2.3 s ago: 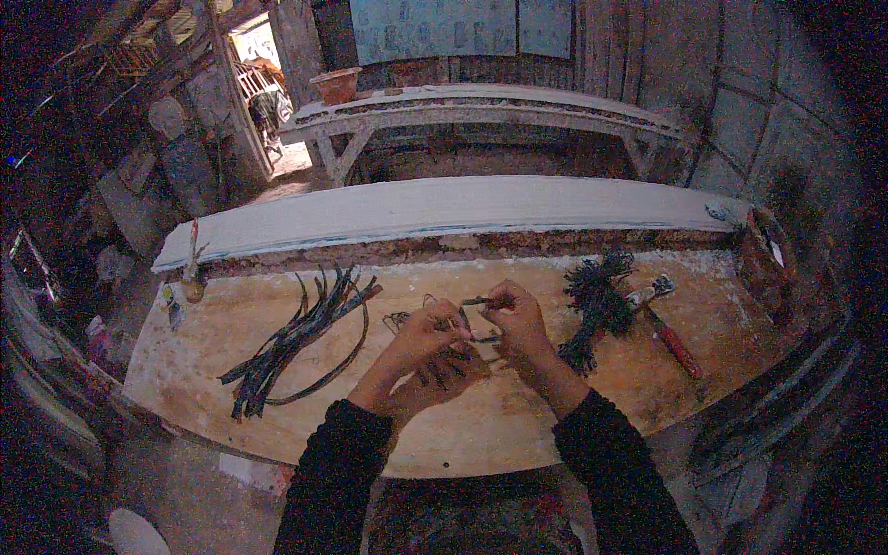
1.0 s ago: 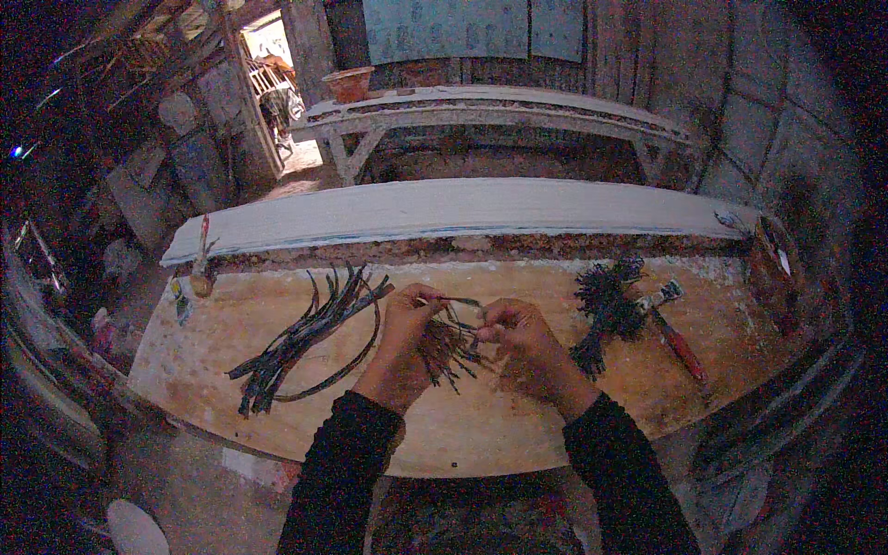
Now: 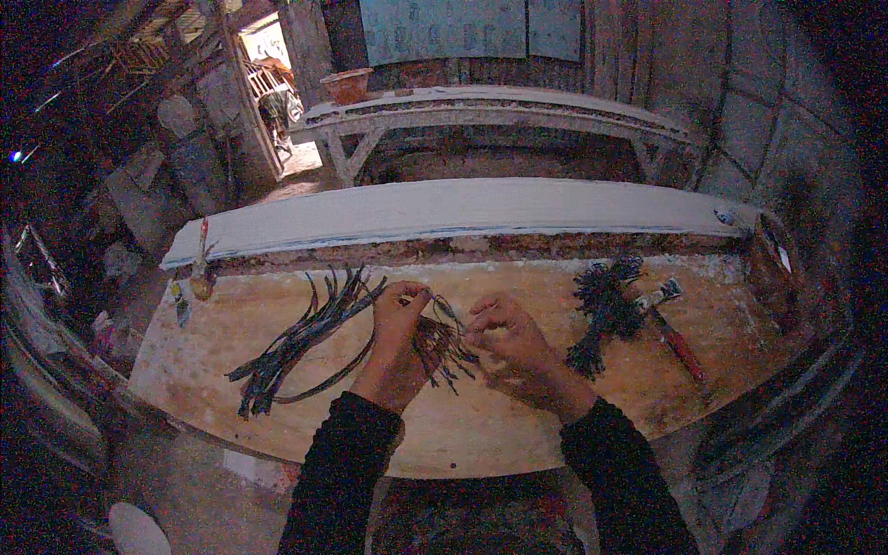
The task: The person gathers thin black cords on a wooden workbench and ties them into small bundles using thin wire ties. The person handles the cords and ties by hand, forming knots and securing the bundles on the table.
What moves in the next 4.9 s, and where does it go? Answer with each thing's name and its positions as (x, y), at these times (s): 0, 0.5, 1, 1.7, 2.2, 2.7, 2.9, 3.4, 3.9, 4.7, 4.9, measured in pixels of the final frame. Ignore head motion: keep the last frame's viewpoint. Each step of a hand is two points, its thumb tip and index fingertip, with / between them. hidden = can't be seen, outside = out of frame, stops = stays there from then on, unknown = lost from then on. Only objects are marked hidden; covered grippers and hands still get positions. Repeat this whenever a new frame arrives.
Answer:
thin twisted black cord: (448, 308) (456, 321) (493, 321) (482, 296) (453, 320) (490, 309) (508, 331) (487, 298) (452, 314) (512, 334) (516, 330)
left hand: (429, 292)/(424, 292) (443, 298)/(438, 299) (481, 341)/(480, 336) (456, 301)/(445, 304) (442, 300)/(434, 300) (481, 334)/(476, 329) (498, 361)/(495, 359) (457, 311)/(447, 311) (438, 299)/(429, 304) (506, 363)/(505, 362) (514, 367)/(510, 367)
right hand: (468, 339)/(467, 326) (471, 358)/(470, 352) (495, 307)/(501, 300) (510, 297)/(516, 297) (475, 356)/(469, 345) (494, 305)/(505, 301) (505, 295)/(510, 293) (512, 293)/(520, 290) (453, 367)/(451, 361) (504, 303)/(511, 297) (506, 300)/(506, 288)

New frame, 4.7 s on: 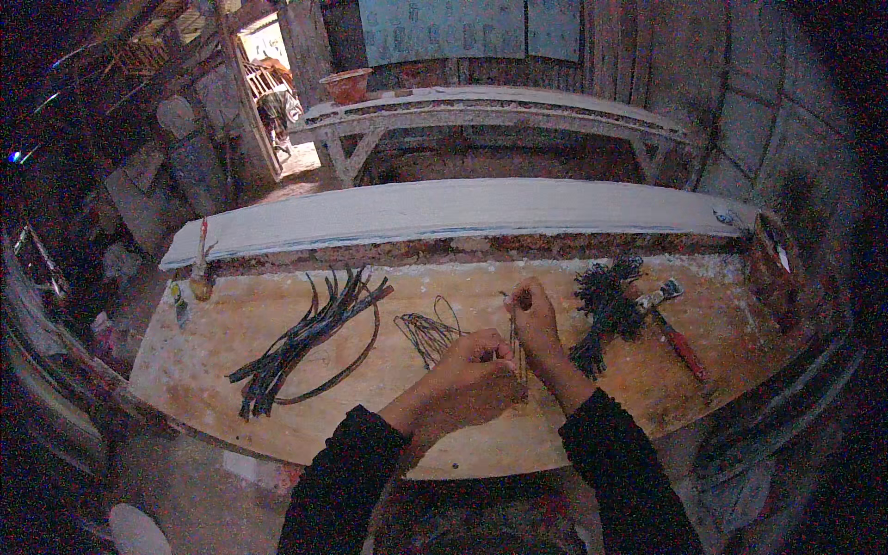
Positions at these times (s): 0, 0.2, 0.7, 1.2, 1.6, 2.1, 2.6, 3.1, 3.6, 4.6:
thin twisted black cord: (512, 333) (517, 329) (486, 297) (447, 312) (451, 322) (504, 322) (518, 324) (447, 315) (448, 313) (458, 296)
left hand: (507, 363)/(506, 361) (515, 367)/(511, 366) (457, 307)/(451, 308) (438, 298)/(428, 300) (448, 307)/(444, 305) (490, 343)/(491, 340) (513, 364)/(513, 360) (428, 288)/(426, 294) (438, 298)/(430, 299) (423, 283)/(421, 290)
right hand: (504, 302)/(511, 297) (506, 299)/(506, 288) (512, 293)/(519, 294) (441, 382)/(432, 373) (447, 388)/(439, 376) (500, 302)/(502, 290) (511, 292)/(514, 287) (469, 341)/(473, 339) (457, 366)/(467, 367) (491, 304)/(496, 315)

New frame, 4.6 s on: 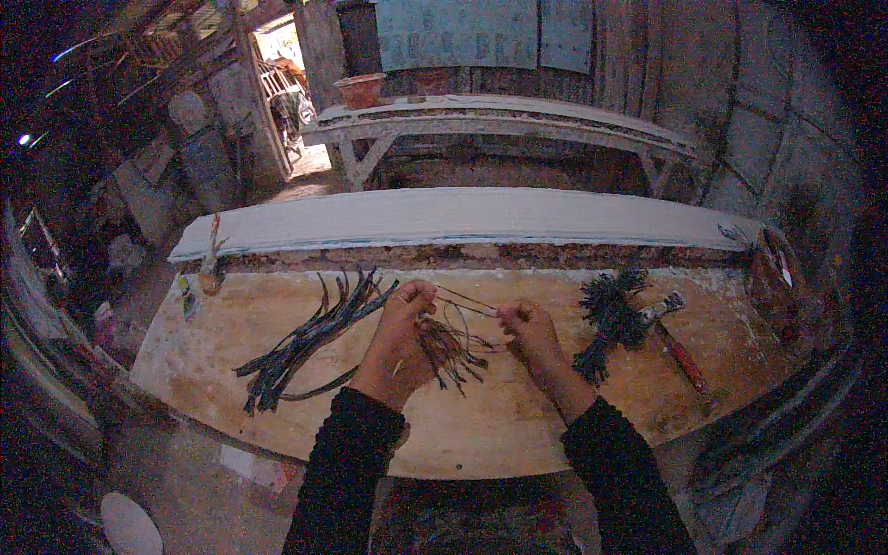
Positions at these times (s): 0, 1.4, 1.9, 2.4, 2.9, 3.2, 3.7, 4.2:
thin twisted black cord: (466, 301) (464, 309) (459, 325) hidden hidden hidden hidden hidden
flat black plastic strip: (354, 370) (354, 370) (369, 354) (466, 336) (474, 335) (468, 335) (475, 334) (476, 334)
left hand: (434, 287)/(431, 294) (381, 304)/(374, 306) (387, 332)/(378, 334) (465, 304)/(460, 303) (468, 315)/(468, 313) stops
right hand: (498, 310)/(502, 321) (484, 334)/(490, 339) (479, 333)/(485, 332) (469, 339)/(467, 341) (476, 330)/(471, 336) stops

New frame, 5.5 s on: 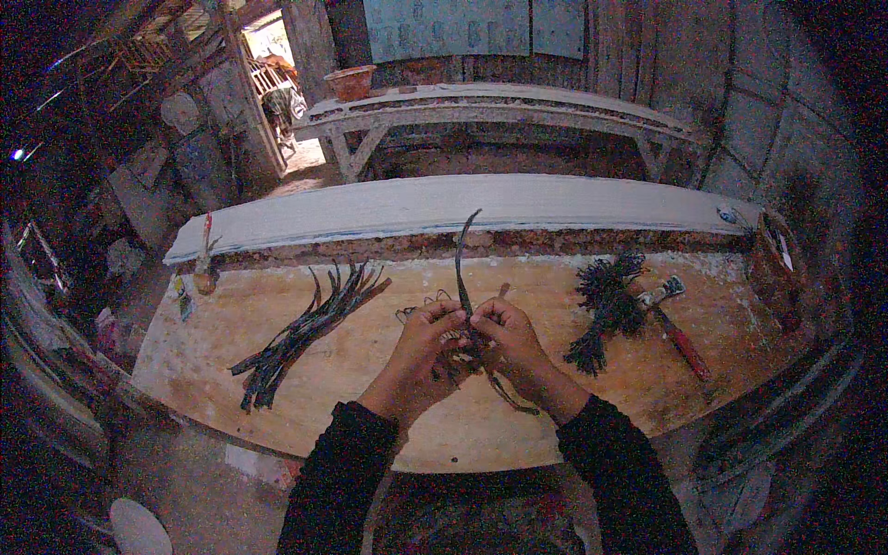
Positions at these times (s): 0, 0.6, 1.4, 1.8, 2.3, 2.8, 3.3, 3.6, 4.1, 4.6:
flat black plastic strip: (469, 321) (470, 322) (470, 329) (471, 331) (466, 327) (472, 328) (476, 333) (474, 347) (473, 349) (481, 353)
left hand: (463, 311)/(466, 310) (463, 310)/(463, 314) (460, 317)/(454, 316) (462, 318)/(458, 314) (452, 308)/(449, 302) (469, 314)/(461, 307) (469, 321)/(457, 323) (462, 313)/(455, 311) (461, 317)/(454, 315) (470, 328)/(459, 329)

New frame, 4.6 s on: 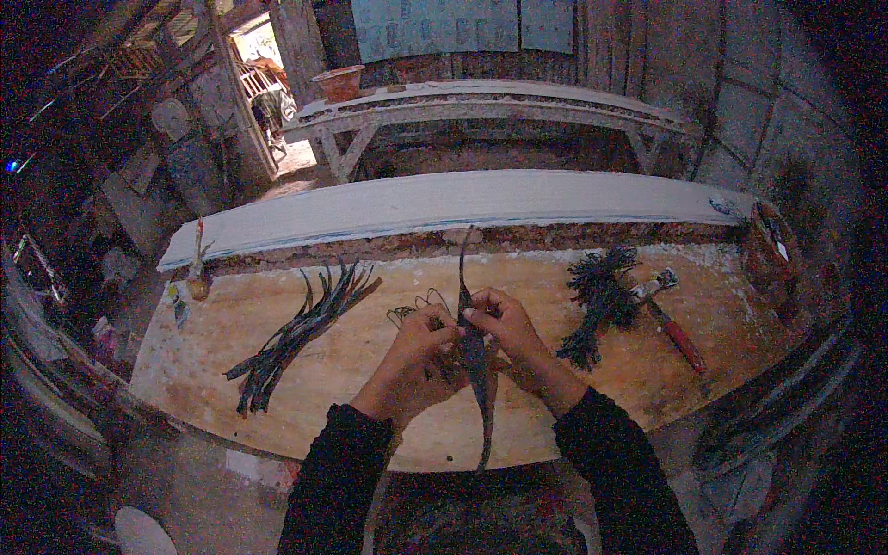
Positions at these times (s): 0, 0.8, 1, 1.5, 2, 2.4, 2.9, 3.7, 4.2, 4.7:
flat black plastic strip: (475, 350) (459, 355) (481, 359) (462, 356) (461, 355) (454, 358) (455, 359) (456, 350) (464, 321) (471, 328)
left hand: (462, 325)/(452, 327) (457, 318)/(451, 321) (466, 318)/(458, 322) (459, 318)/(453, 322) (455, 308)/(448, 315) (460, 318)/(452, 323) (463, 323)/(457, 325) (453, 309)/(447, 316) (455, 315)/(450, 322) (468, 327)/(463, 331)
right hand: (467, 312)/(469, 311) (465, 320)/(468, 327) (471, 317)/(472, 322) (466, 310)/(468, 318) (466, 310)/(465, 321) (469, 305)/(475, 316) (477, 297)/(477, 313) (464, 311)/(463, 323) stops

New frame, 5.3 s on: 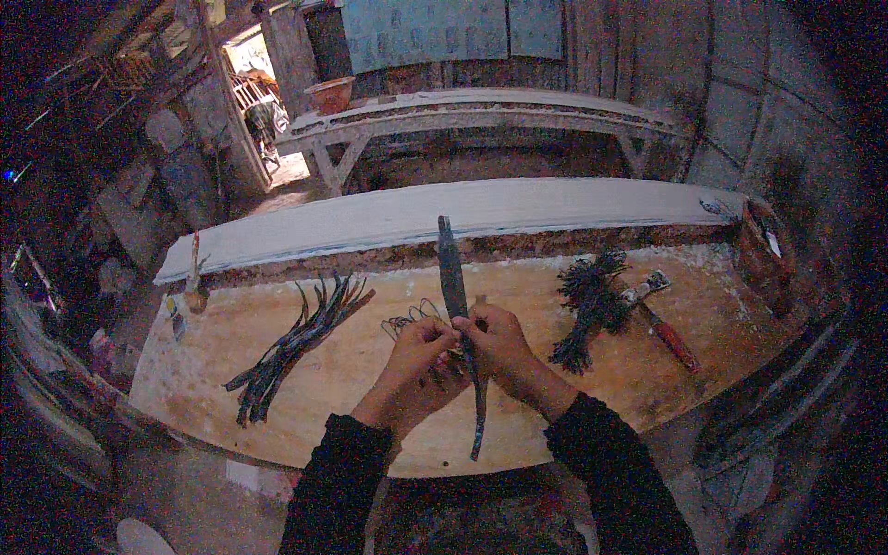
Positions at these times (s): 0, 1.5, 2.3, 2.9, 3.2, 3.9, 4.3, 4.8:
flat black plastic strip: (462, 330) (454, 336) (450, 313) (448, 314) (438, 314) (451, 312) (443, 312) (451, 309)
left hand: (458, 331)/(454, 336) (441, 319)/(438, 313) (452, 322)/(446, 315) (437, 316)/(437, 312) (431, 315)/(430, 312) (445, 322)/(439, 308) (440, 317)/(435, 305) (458, 323)/(456, 311)
right hand: (457, 321)/(463, 333) (453, 327)/(456, 331) (457, 324)/(459, 326) (451, 336)/(456, 342) (449, 333)/(450, 341) (459, 316)/(462, 321) (447, 338)/(448, 340) (454, 321)/(455, 324)

